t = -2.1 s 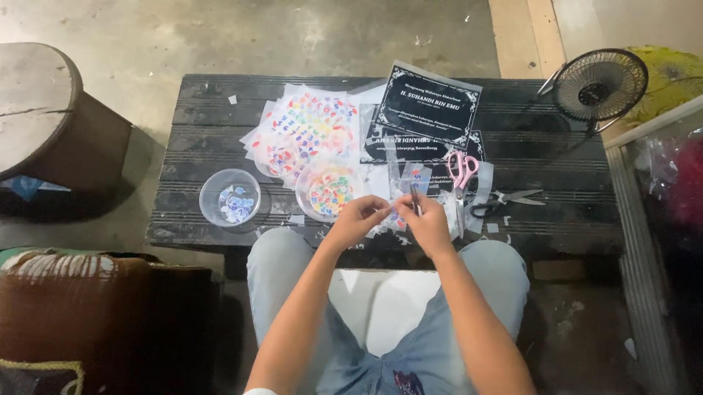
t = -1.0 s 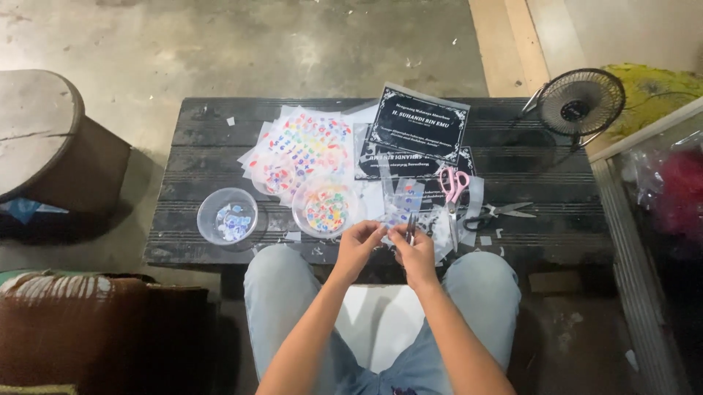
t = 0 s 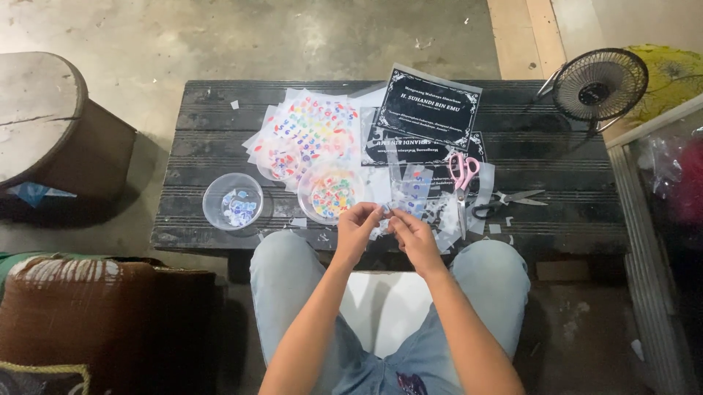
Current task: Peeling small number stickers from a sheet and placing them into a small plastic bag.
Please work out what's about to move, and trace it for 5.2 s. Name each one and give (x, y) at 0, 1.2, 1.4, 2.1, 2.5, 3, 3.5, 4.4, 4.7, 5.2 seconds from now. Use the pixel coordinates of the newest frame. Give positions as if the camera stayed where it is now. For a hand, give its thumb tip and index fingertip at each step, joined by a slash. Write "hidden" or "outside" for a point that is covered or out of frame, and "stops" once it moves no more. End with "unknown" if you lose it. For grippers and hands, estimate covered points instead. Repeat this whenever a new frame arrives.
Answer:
left hand: (384, 209)/(385, 209) (382, 220)/(383, 219) (383, 223)/(384, 221) (386, 219)/(386, 217) (388, 224)/(388, 223) (390, 224)/(390, 223) (381, 215)/(383, 214) (388, 221)/(388, 220) stops
right hand: (395, 217)/(388, 211) (394, 223)/(386, 219) (394, 225)/(386, 222) (402, 220)/(392, 220) (397, 223)/(396, 222) (397, 223)/(394, 224) (403, 220)/(392, 214) stops

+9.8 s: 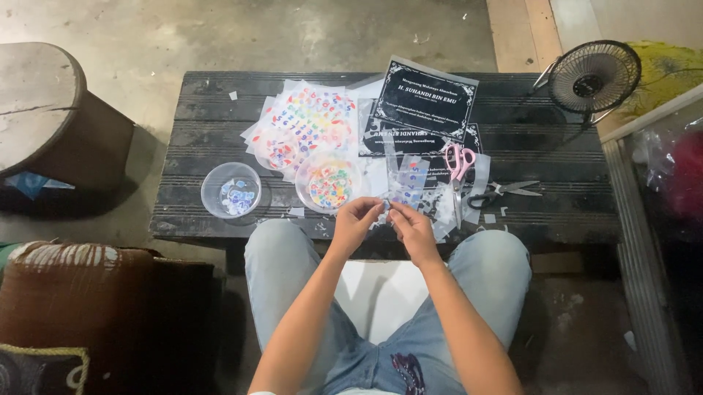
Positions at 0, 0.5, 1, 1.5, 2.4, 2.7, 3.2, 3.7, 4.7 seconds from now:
small black thread snips: (392, 206) (401, 207) (416, 207) (401, 203) (393, 210) (394, 210) (402, 207) (406, 212) (388, 213)
right hand: (394, 211)/(388, 203) (400, 206)/(393, 203) (398, 207)/(398, 208) (405, 204)/(391, 198) (393, 211)/(382, 212) (392, 212)/(383, 214) (401, 206)/(391, 206) (391, 217)/(391, 218) (387, 214)/(376, 212)

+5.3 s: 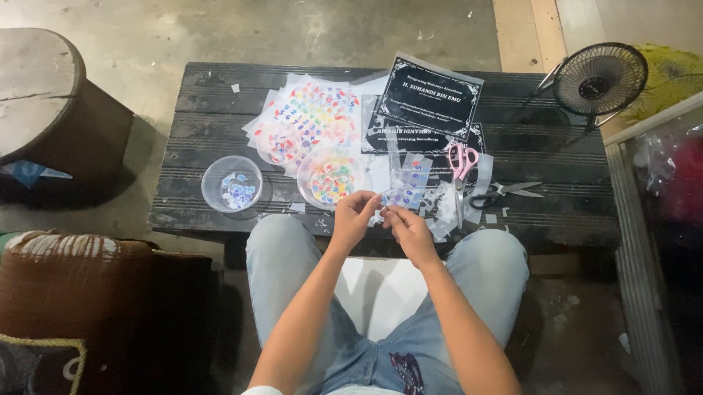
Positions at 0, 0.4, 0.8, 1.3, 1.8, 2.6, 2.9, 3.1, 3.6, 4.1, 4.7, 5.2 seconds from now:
small black thread snips: (390, 211) (391, 211) (391, 213) (393, 215) (393, 217) (394, 218) (410, 210) (412, 210) (419, 209) (403, 204) (400, 208) (399, 209)
small translucent number sticker piece: (383, 201) (384, 201) (385, 203) (386, 205) (386, 208) (388, 206) (388, 202) (393, 205) (397, 207) (392, 203) (395, 207) (395, 208)
left hand: (380, 197)/(382, 200) (379, 197)/(382, 199) (379, 199)/(382, 201) (381, 200)/(383, 203) (383, 202)/(385, 206) (383, 201)/(386, 205) (380, 198)/(382, 200) (386, 204)/(389, 205) (393, 208)/(396, 206) (385, 202)/(387, 203) (390, 207)/(395, 206) (390, 209)/(395, 208)
right hand: (390, 212)/(381, 210) (390, 213)/(381, 213) (390, 214)/(382, 214) (393, 216)/(383, 217) (391, 217)/(384, 219) (391, 220)/(385, 222) (397, 210)/(394, 209) (395, 212)/(394, 212) (400, 208)/(399, 211) (406, 205)/(396, 198) (403, 207)/(394, 201) (403, 211)/(392, 206)

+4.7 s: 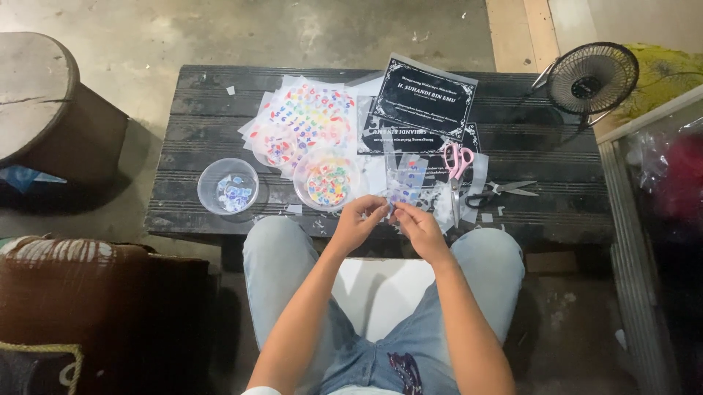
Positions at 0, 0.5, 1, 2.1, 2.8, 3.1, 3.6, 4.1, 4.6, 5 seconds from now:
small black thread snips: (397, 208) (396, 209) (394, 212) (405, 209) (410, 208) (414, 207) (396, 205) stops

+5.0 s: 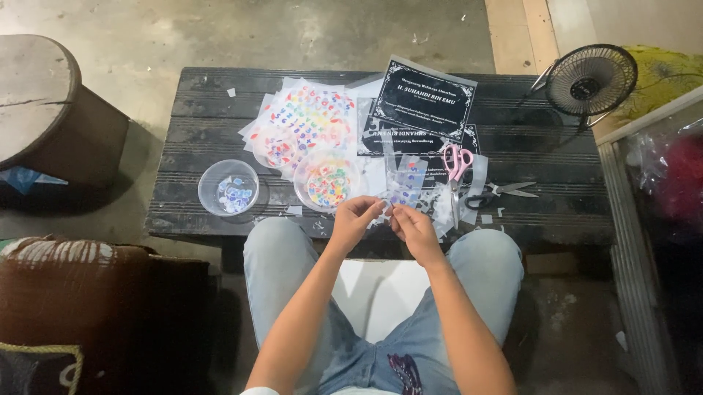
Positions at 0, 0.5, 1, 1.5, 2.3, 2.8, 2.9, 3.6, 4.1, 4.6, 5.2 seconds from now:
small black thread snips: (395, 210) (394, 209) (394, 210) (394, 210) (400, 208) (409, 211) (409, 211) (421, 207) (415, 211) (413, 210) (395, 210)
left hand: (384, 204)/(384, 204) (384, 205)/(385, 203) (386, 207)/(387, 206) (386, 206)/(387, 206) (386, 207)/(388, 206) (391, 215)/(394, 214) (391, 216)/(394, 215) (388, 221)/(390, 223) (389, 218)/(392, 218) (388, 213)/(390, 212) (386, 212)/(386, 211)
right hand: (398, 208)/(385, 213) (396, 211)/(385, 212) (394, 212)/(385, 214) (396, 211)/(385, 217) (402, 207)/(389, 213) (396, 213)/(393, 214) (396, 214)/(394, 218) (405, 211)/(403, 217) (400, 211)/(396, 213) (398, 213)/(397, 208) (397, 211)/(390, 205)

